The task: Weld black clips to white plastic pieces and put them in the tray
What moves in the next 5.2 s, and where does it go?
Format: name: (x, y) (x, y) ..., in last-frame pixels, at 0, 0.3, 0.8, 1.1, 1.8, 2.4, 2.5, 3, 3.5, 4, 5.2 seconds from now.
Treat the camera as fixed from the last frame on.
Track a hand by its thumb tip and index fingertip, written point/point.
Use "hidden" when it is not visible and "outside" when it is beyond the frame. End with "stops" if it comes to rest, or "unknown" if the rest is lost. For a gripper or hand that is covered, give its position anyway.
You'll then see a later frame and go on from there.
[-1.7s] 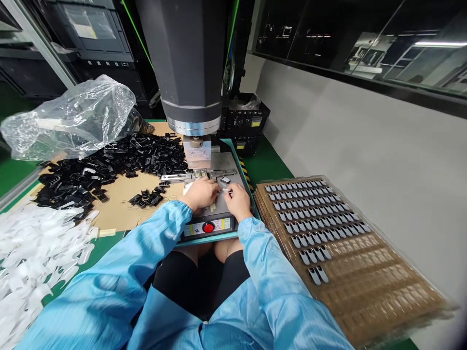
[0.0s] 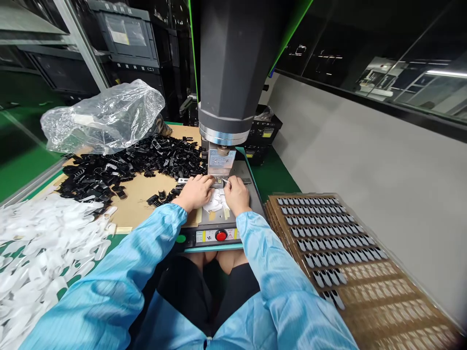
black plastic clip: hidden hidden hidden hidden hidden (180, 198) (180, 201) (181, 202) (215, 184) (219, 178) (220, 177)
black plastic clip: hidden hidden hidden hidden hidden (146, 197) (158, 198) (164, 205) (174, 203) (191, 204) (214, 177)
left hand: (214, 189)/(216, 181) (216, 190)/(217, 179) (217, 190)/(218, 179) (212, 194)/(214, 182) (150, 205)/(155, 195) (143, 196)/(150, 191) (151, 199)/(159, 195) (170, 206)/(167, 198) (176, 207)/(181, 200) (188, 210)/(191, 207) (181, 238)/(192, 217)
right hand: (229, 184)/(227, 184) (226, 182)/(224, 183) (224, 188)/(219, 177) (226, 190)/(219, 179) (186, 203)/(178, 195) (183, 200)/(182, 196) (183, 203)/(181, 199) (186, 205)/(182, 201) (216, 189)/(214, 182) (224, 186)/(219, 177) (253, 219)/(253, 208)

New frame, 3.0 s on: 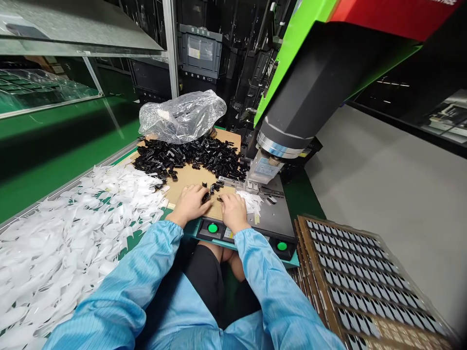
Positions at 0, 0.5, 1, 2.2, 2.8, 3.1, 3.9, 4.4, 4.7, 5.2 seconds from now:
black plastic clip: (220, 199) (252, 191) (256, 186) stops
black plastic clip: (207, 197) (217, 198) (230, 203) (252, 184) stops
left hand: (211, 200)/(210, 192) (219, 202)/(223, 197) (227, 207)/(228, 205) (214, 230)/(227, 215) (215, 227)/(226, 212) (221, 204)/(219, 193) (198, 195)/(199, 189) (193, 194)/(195, 194) (193, 192)/(197, 187) (198, 190)/(197, 187)
right hand: (224, 203)/(220, 198) (253, 195)/(251, 189) (260, 195)/(256, 186) (283, 234)/(284, 223) (286, 245)/(283, 228) (284, 230)/(281, 224) (276, 217)/(276, 213) stops

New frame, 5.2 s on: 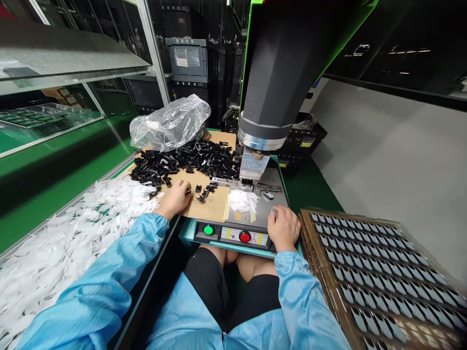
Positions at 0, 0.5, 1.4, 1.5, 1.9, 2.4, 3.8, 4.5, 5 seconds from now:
black plastic clip: hidden hidden (197, 182) (198, 182) (192, 186) (208, 187) hidden hidden hidden
left hand: (191, 193)/(190, 190) (195, 193)/(193, 193) (202, 189)/(199, 184) (201, 189)/(200, 183) (192, 188)/(190, 187) (211, 190)/(204, 185) (203, 181)/(204, 181) (197, 181)/(199, 178) (246, 188)/(249, 179)
right hand: (273, 214)/(274, 209) (273, 214)/(273, 209) (273, 214)/(273, 209) (274, 214)/(274, 209) (273, 214)/(273, 209) (273, 214)/(274, 209) (273, 215)/(274, 209) (273, 213)/(273, 208) (249, 186)/(253, 182)

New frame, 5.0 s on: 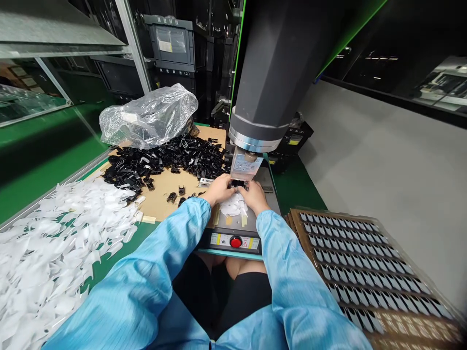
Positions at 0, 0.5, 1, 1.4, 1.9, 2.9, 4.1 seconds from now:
black plastic clip: (242, 184) (249, 198) (250, 254) (251, 260) (256, 265) (257, 270) (252, 268)
black plastic clip: (234, 183) (237, 195) (242, 251) (243, 257) (239, 259) (241, 263) (244, 266)
left hand: (236, 189)/(239, 180) (241, 200)/(238, 195) (246, 262)/(242, 249) (248, 268)/(243, 255) (241, 258)/(240, 252) (240, 261)/(248, 260) (246, 274)/(247, 261)
right hand: (240, 187)/(243, 183) (247, 202)/(248, 195) (248, 260)/(252, 246) (247, 265)/(252, 252) (259, 263)/(259, 249) (258, 272)/(258, 254) (254, 267)/(252, 268)

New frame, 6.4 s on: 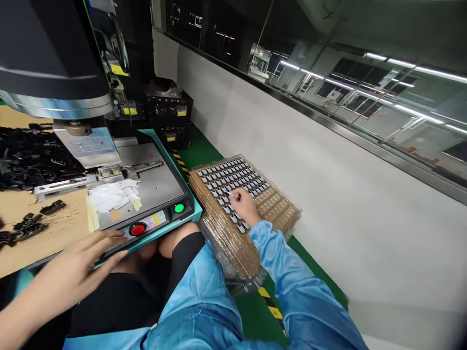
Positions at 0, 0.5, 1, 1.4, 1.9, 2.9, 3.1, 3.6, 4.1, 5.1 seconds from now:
black plastic clip: (238, 196) (257, 223) hidden hidden hidden hidden hidden hidden hidden hidden
white plastic piece: hidden hidden hidden hidden hidden hidden hidden hidden (91, 171) (104, 166)
white plastic piece: hidden hidden hidden hidden hidden (138, 186) (146, 183) (146, 182) (136, 176) (116, 164)
left hand: (131, 254)/(136, 246) (150, 273)/(155, 264) (150, 273)/(156, 265) (151, 273)/(156, 266) (149, 257)/(157, 250) (119, 187)/(122, 182) (129, 181)/(134, 178) (131, 178)/(133, 181) (93, 179)/(96, 179) (113, 176)/(109, 167)
right hand: (231, 197)/(231, 195) (251, 223)/(253, 222) (256, 224)/(258, 216) (255, 219)/(253, 212) (229, 199)/(228, 193) (144, 189)/(141, 188) (148, 186)/(147, 183) (148, 184)/(143, 180) unknown

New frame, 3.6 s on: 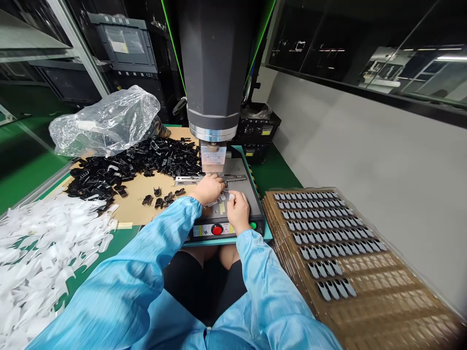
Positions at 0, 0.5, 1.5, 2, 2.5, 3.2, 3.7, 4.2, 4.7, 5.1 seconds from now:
white plastic piece: (231, 196) (226, 189) (216, 176) hidden hidden hidden hidden hidden hidden hidden
black plastic clip: hidden hidden hidden hidden (177, 192) (218, 178) (215, 175) stops
black plastic clip: hidden hidden hidden hidden (162, 201) (182, 200) (192, 197) (184, 197) (201, 182) (190, 182)
left hand: (222, 189)/(222, 191) (201, 184)/(203, 184) (212, 185)/(211, 177) (177, 191)/(178, 184) (166, 206)/(164, 196) (185, 204)/(183, 205) (196, 202)/(194, 196) (187, 202)/(193, 198) (199, 184)/(205, 179) (187, 186)/(196, 179)

